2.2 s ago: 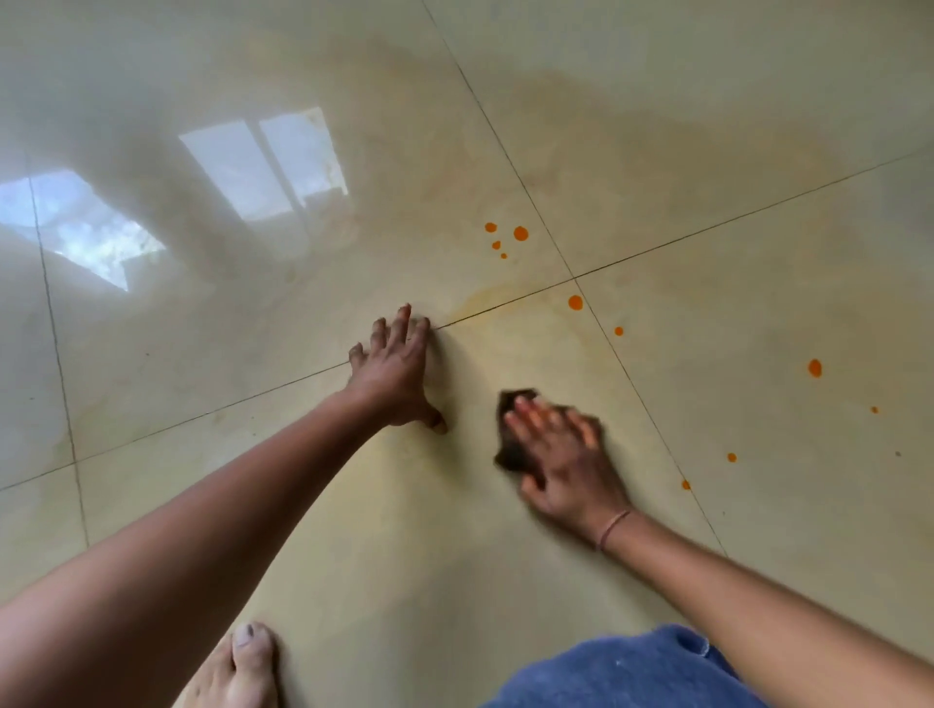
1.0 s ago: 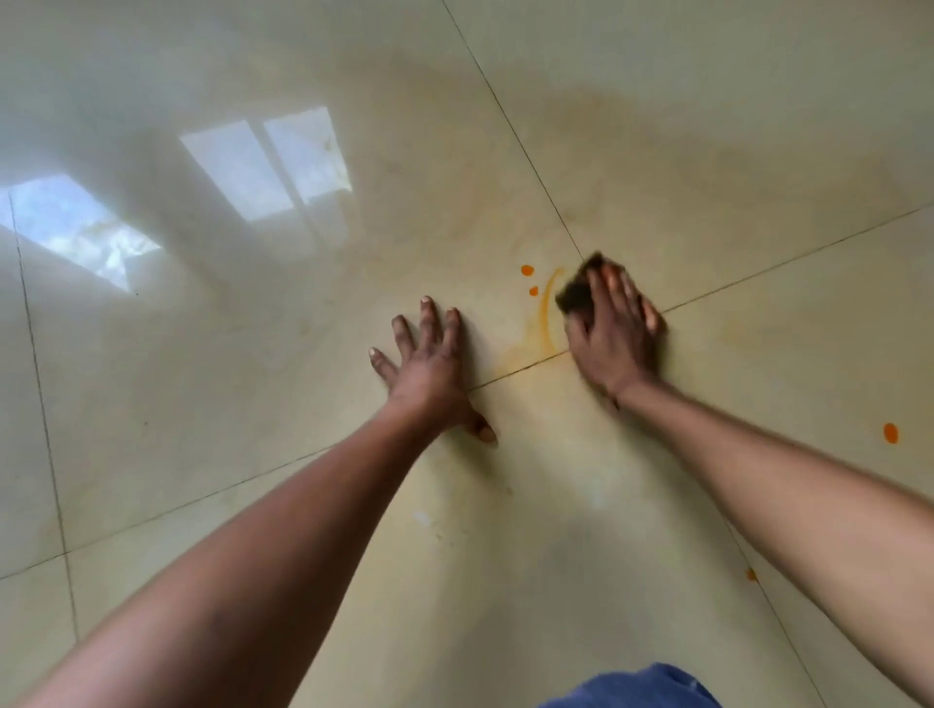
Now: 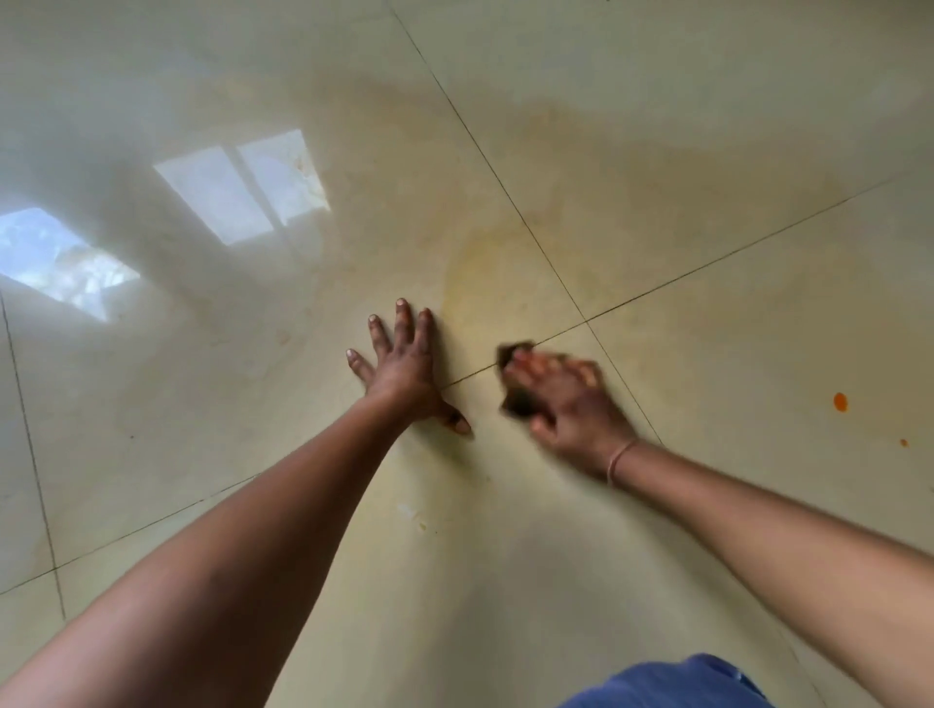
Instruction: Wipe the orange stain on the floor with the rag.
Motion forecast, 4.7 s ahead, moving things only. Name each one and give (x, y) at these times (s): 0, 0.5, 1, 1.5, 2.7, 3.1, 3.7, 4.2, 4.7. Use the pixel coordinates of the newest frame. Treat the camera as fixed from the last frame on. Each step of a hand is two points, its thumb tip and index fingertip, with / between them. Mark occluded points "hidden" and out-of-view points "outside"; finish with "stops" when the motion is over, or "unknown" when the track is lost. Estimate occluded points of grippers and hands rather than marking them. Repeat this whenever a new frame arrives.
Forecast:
brown plaid rag: (525, 382) (634, 473) (758, 523) (771, 507) outside (865, 550) (875, 434) (805, 438) (838, 432)
left hand: (468, 429)/(421, 308) (489, 453)/(528, 368) (650, 574)/(663, 438) (649, 574)/(664, 439) (790, 568)/(797, 440) (761, 538)/(764, 414) (742, 533)/(757, 412) (735, 529)/(754, 410) (738, 533)/(748, 412)
right hand: (532, 417)/(515, 365) (628, 515)/(632, 454) (747, 564)/(753, 505) (757, 543)/(772, 492) (911, 675)/(921, 618) (847, 586)/(858, 532) (862, 458)/(875, 429) (795, 473)/(795, 426) (829, 462)/(830, 421)

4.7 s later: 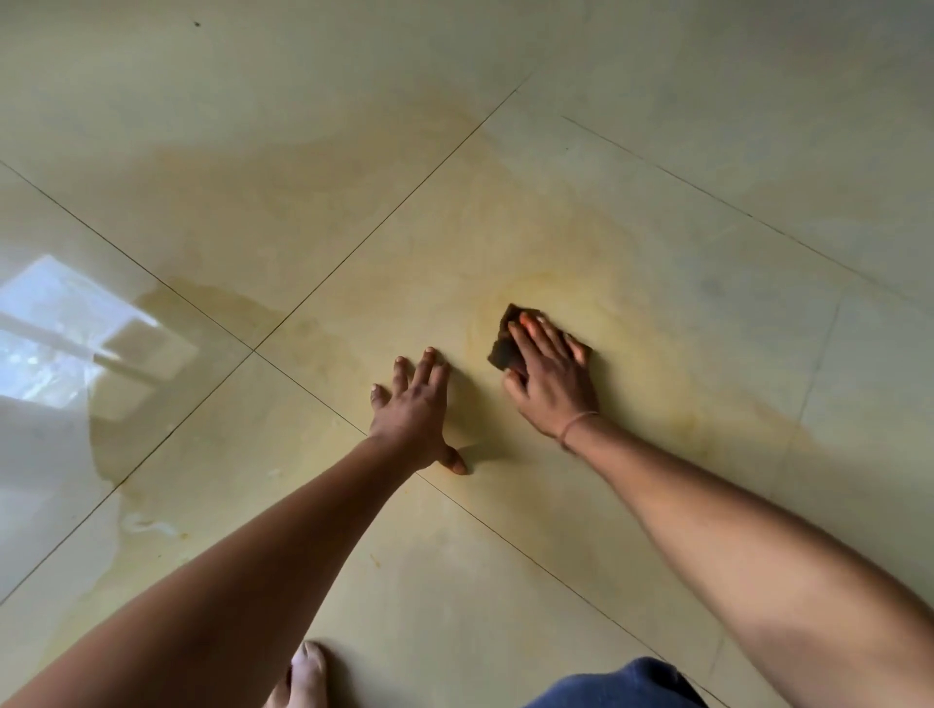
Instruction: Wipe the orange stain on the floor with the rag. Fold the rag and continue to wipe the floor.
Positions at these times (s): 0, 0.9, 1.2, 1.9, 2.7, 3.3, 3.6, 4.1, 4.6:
brown plaid rag: (515, 340) (656, 433) (653, 463) (576, 468) (658, 515) (430, 474) (237, 490) (108, 534) (111, 576)
left hand: (460, 476)/(438, 360) (527, 506)/(523, 392) (521, 505)/(520, 389) (518, 500)/(516, 387) (530, 506)/(541, 404) (333, 474)/(319, 433) (187, 489)/(184, 492) (47, 506)/(58, 513) (13, 535)/(15, 489)
right hand: (511, 372)/(514, 332) (648, 464)/(657, 415) (646, 500)/(651, 444) (566, 516)/(568, 454) (646, 559)/(654, 494) (430, 434)/(408, 464) (245, 408)/(232, 443) (127, 537)/(147, 465) (150, 554)/(136, 551)

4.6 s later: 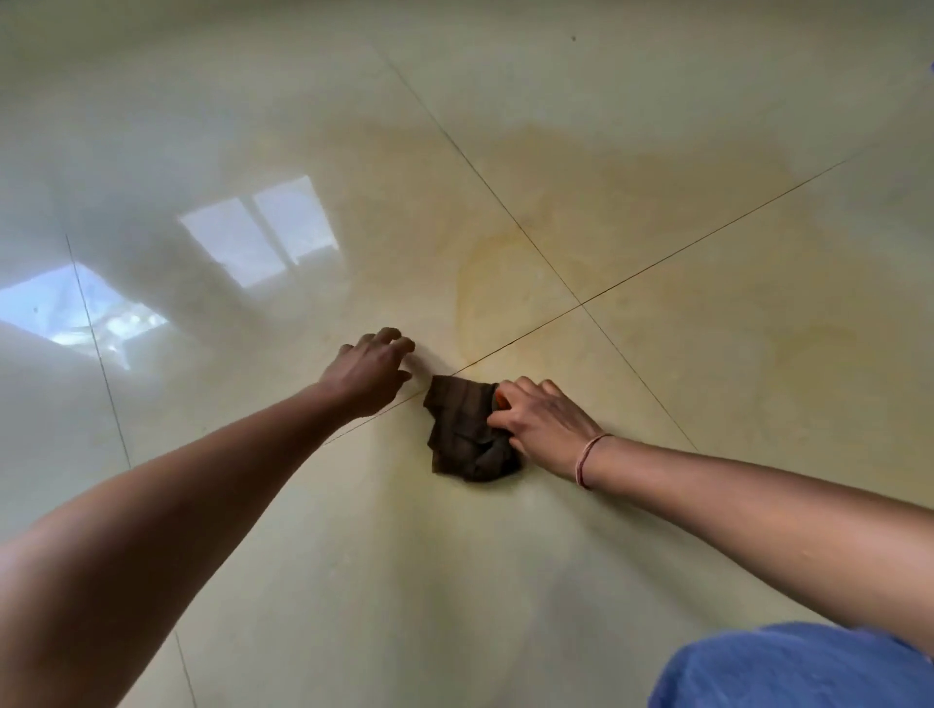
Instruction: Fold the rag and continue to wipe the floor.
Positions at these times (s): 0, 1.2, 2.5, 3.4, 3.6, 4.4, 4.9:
brown plaid rag: (471, 428) (471, 412) (488, 259) (531, 300) (565, 274) (649, 376) (591, 344)
left hand: (407, 370)/(409, 339) (423, 346)/(421, 319) (411, 335)/(411, 293) (465, 300)/(456, 277) (512, 300)/(499, 270) (533, 315)/(525, 285) (474, 273)/(452, 243)
right hand: (507, 424)/(489, 418) (445, 404)/(476, 364) (464, 252)/(495, 220) (511, 299)/(526, 258) (547, 267)/(576, 234) (630, 364)/(665, 332) (569, 340)/(594, 298)

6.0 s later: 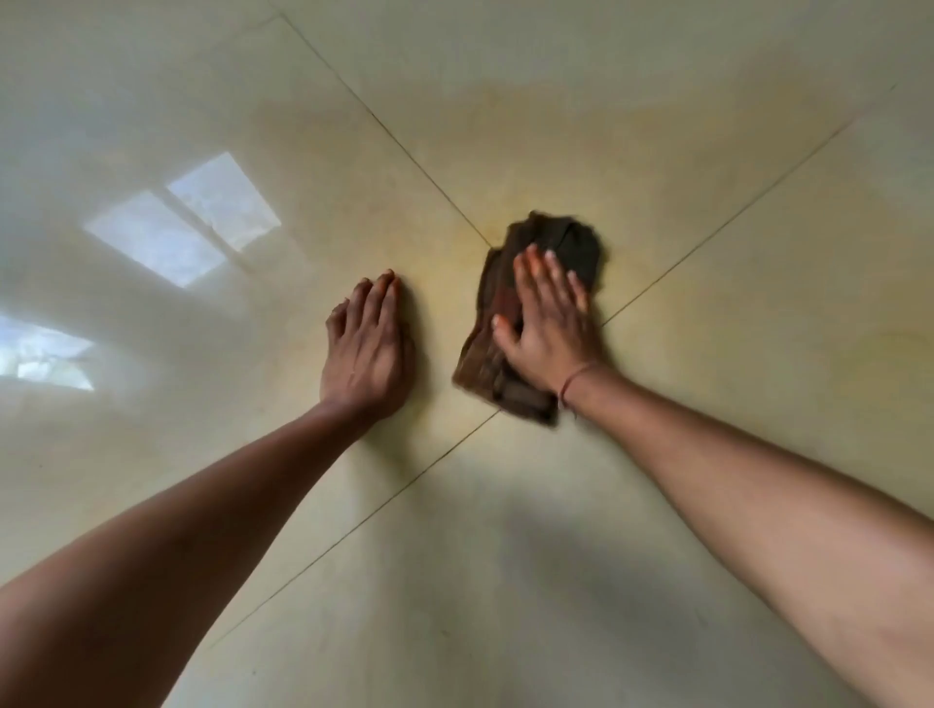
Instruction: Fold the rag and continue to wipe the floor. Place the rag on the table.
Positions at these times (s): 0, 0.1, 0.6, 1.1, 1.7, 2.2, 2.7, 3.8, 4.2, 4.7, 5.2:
brown plaid rag: (525, 317) (553, 368) (866, 447) (815, 463) (809, 390) (832, 568) hidden hidden hidden hidden hidden
left hand: (407, 324)/(392, 277) (419, 324)/(391, 279) (705, 376)/(679, 316) (710, 381)/(676, 313) (702, 386)/(688, 330) (776, 420)/(755, 375) unknown
right hand: (497, 322)/(522, 263) (527, 377)/(536, 309) (844, 427)/(891, 401) (798, 452)/(848, 420) (788, 377)/(840, 345) (878, 548)/(846, 523) unknown

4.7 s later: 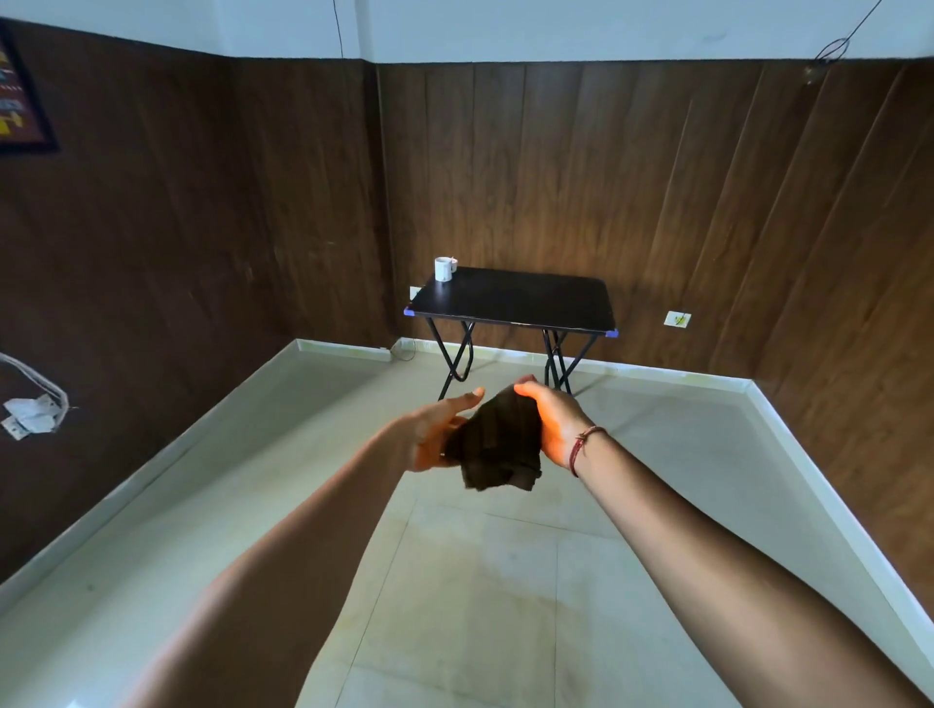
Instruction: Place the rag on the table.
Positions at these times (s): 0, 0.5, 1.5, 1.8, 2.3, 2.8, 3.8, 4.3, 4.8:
brown plaid rag: (498, 439) (483, 404) (520, 327) (534, 280) (545, 277) (573, 283) (581, 312) (582, 313) (588, 318)
left hand: (486, 397)/(484, 428) (471, 368)/(461, 357) (516, 307)/(506, 307) (526, 250)/(525, 258) (541, 273)/(538, 277) (558, 288)/(563, 288) (571, 304)/(570, 306) (567, 309)/(567, 311) (576, 322)/(581, 315)
right hand: (514, 388)/(508, 394) (500, 368)/(500, 367) (532, 303)/(537, 305) (544, 254)/(543, 262) (553, 265)/(553, 268) (586, 286)/(579, 281) (594, 306)/(597, 308) (592, 309)/(596, 309) (592, 318)/(592, 313)

